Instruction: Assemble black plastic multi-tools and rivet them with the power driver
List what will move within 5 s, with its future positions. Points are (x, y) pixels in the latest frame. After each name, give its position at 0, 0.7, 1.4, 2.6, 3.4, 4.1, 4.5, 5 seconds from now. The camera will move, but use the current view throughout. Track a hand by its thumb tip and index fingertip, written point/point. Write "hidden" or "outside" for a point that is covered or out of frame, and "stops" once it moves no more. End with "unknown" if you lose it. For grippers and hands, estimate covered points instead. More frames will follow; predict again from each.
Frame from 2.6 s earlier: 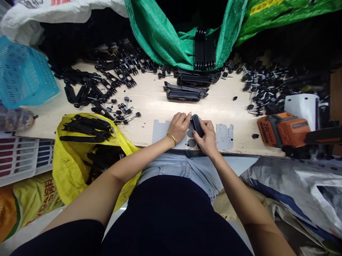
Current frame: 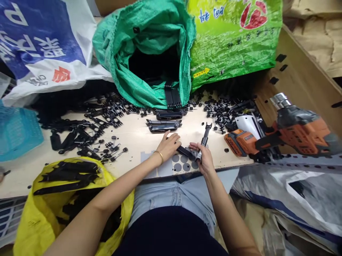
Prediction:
black plastic multi-tool body: (185, 152) (185, 160) (180, 160) (181, 162) (173, 147) (176, 142) (168, 142) (168, 142)
black forked plastic arm: (205, 137) (205, 138) (204, 138) (199, 134) (196, 142) (194, 145) stops
left hand: (175, 151)/(180, 147) (182, 167)/(183, 160) (179, 171)/(178, 160) (183, 169)/(184, 168) (170, 150)/(171, 144) (175, 147)/(177, 137) (120, 111)/(115, 103) (128, 114)/(130, 110)
right hand: (197, 143)/(192, 144) (197, 142)/(191, 149) (193, 143)/(186, 149) (188, 143)/(187, 152) (177, 148)/(174, 142) (190, 108)/(189, 105) (202, 112)/(205, 110) (209, 132)/(214, 128)

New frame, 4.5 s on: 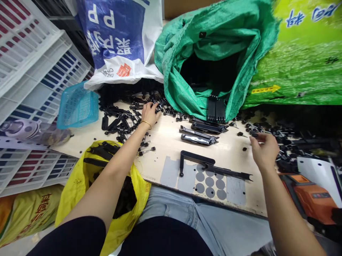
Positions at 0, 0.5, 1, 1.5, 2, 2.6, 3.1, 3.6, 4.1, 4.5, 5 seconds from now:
black plastic multi-tool body: (198, 158) (198, 158) (198, 158) (197, 159) (197, 160) (200, 162) (200, 161) (202, 162) (205, 171) (212, 187) (214, 183)
black forked plastic arm: (229, 173) (229, 173) (229, 173) (234, 174) (235, 175) (237, 175) (236, 179) (237, 180) (237, 184) (256, 176) (250, 167)
black-headed metal pin: hidden (255, 167) (225, 164) (214, 161) (216, 164) hidden hidden hidden hidden hidden hidden
black-headed metal pin: hidden hidden (171, 143) (178, 148) (181, 152) hidden hidden hidden hidden hidden hidden
left hand: (159, 112)/(157, 103) (165, 117)/(168, 112) (171, 144)/(174, 139) (179, 150)/(183, 148) (177, 152)/(182, 151) (185, 157)/(188, 157) (185, 154)/(188, 153) (195, 164)/(196, 156) (197, 175)/(197, 171) (218, 205)/(214, 192) (224, 198)/(217, 189)
right hand: (250, 137)/(254, 135) (256, 166)/(263, 162) (224, 166)/(228, 163) (214, 165)/(212, 159) (215, 167)/(214, 161) (211, 174)/(220, 163) (211, 171)/(219, 164) (210, 172)/(218, 162) (248, 193)/(262, 186) (245, 175)/(228, 180) (241, 166)/(228, 174)

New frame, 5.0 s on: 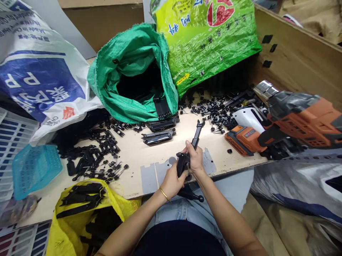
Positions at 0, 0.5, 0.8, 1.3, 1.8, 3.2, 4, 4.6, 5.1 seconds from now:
black plastic multi-tool body: (181, 164) (176, 172) (176, 165) (184, 159) (183, 158) (180, 174) (162, 140) (157, 141) (157, 141)
black forked plastic arm: (196, 137) (195, 138) (198, 137) (207, 138) (204, 139) hidden hidden hidden hidden
black plastic multi-tool body: hidden hidden hidden hidden hidden hidden (166, 100) (189, 153) (179, 156)
left hand: (190, 172)/(185, 168) (177, 157)/(187, 167) (171, 148)/(185, 162) (181, 156)/(183, 164) (182, 168)/(180, 151) (176, 184)/(175, 160) (176, 145)/(171, 127) (121, 131)/(116, 127) (130, 144)/(129, 139)
right hand: (186, 140)/(184, 151) (183, 143)/(180, 154) (188, 140)/(185, 150) (198, 135)/(193, 145) (192, 146)/(192, 146) (158, 150)/(158, 143) (166, 106)/(172, 106) (197, 157)/(199, 152) (177, 159)/(178, 154)

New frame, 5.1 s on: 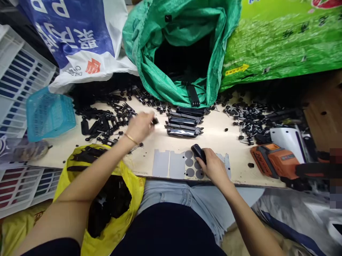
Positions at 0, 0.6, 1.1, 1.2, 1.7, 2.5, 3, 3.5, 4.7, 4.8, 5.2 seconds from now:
black plastic multi-tool body: (199, 154) (191, 156) (192, 156) (192, 156) (192, 156) (191, 156) (197, 164) (198, 163) (199, 164) (201, 164) (200, 166)
short black plastic link: (154, 122) (179, 153) (182, 153) (183, 152) (184, 150) (185, 152) (186, 153) (187, 152) (190, 195) (193, 196) (194, 198)
left hand: (154, 126)/(154, 120) (184, 152)/(184, 146) (184, 153)/(185, 147) (185, 152)/(185, 147) (186, 152)/(185, 147) (189, 150)/(190, 145) (190, 151)/(193, 147) (190, 150)/(193, 147) (199, 168)/(193, 168) stops
right hand: (198, 157)/(199, 152) (192, 159)/(189, 148) (191, 159)/(189, 147) (191, 159)/(189, 147) (192, 160)/(189, 147) (193, 161)/(189, 146) (207, 141)/(204, 136) (240, 92)/(244, 92) (225, 148)/(218, 160) (223, 149)/(215, 160) (227, 148)/(218, 161)

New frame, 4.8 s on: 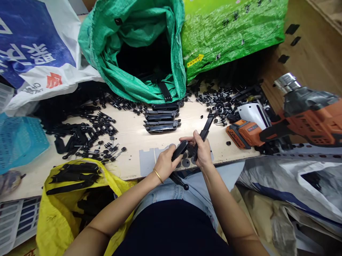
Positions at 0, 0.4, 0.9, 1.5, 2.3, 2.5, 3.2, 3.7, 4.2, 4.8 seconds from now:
black plastic multi-tool body: (180, 151) (178, 152) (182, 154) (178, 150) (172, 143) (172, 140) (164, 138) (164, 138) (165, 141) (167, 140)
short black plastic link: (180, 182) (181, 183) (177, 187) (170, 178) (156, 164) (156, 158) (153, 150) (153, 150) (155, 154) (154, 152)
black forked plastic arm: (205, 130) (205, 129) (207, 131) (201, 132) (194, 134) (194, 135) (194, 135) (194, 135) (195, 133) (199, 136)
black-headed metal pin: hidden hidden hidden hidden hidden hidden (202, 122) (182, 134) (179, 138) hidden
black-headed metal pin: hidden hidden hidden hidden hidden hidden hidden (143, 133) (148, 141) (149, 140)
left hand: (181, 155)/(176, 156) (180, 156)/(177, 156) (180, 159)/(178, 158) (176, 155)/(175, 154) (170, 146)/(168, 143) (173, 145)/(168, 139) (130, 112)/(136, 110) (145, 135)/(141, 133) (149, 142)/(148, 141) (152, 142)/(150, 140)
right hand: (194, 131)/(191, 143) (197, 129)/(194, 143) (195, 132)/(193, 144) (189, 131)/(188, 141) (188, 137)/(189, 144) (207, 121)/(209, 121) (200, 122)/(205, 120) (181, 134)/(184, 132) (178, 138)/(178, 138) (182, 147)/(177, 138)

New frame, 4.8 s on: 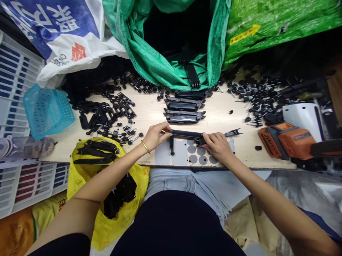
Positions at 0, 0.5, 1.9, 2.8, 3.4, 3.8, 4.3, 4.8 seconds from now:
black plastic multi-tool body: (187, 134) (190, 133) (184, 131) (196, 142) (209, 163) (209, 170) (212, 169) (239, 151)
short black plastic link: (172, 144) (177, 139) (176, 133) (181, 156) (203, 187) (209, 191) (209, 190) (223, 170)
black forked plastic arm: (224, 135) (228, 143) (218, 144) (221, 143) (232, 136) (235, 140) (239, 132) (293, 125)
left hand: (172, 134)/(170, 131) (177, 142)/(172, 130) (174, 139)/(171, 125) (197, 146)/(195, 141) (211, 168)/(209, 162) (217, 155)/(212, 168) (217, 149)/(225, 161) (235, 178)/(236, 144)
right hand: (202, 144)/(199, 133) (203, 140)/(203, 127) (184, 136)/(173, 125) (216, 161)/(219, 152) (224, 141)/(218, 151) (225, 143)/(215, 151) (232, 139)/(221, 149) (275, 127)/(252, 135)

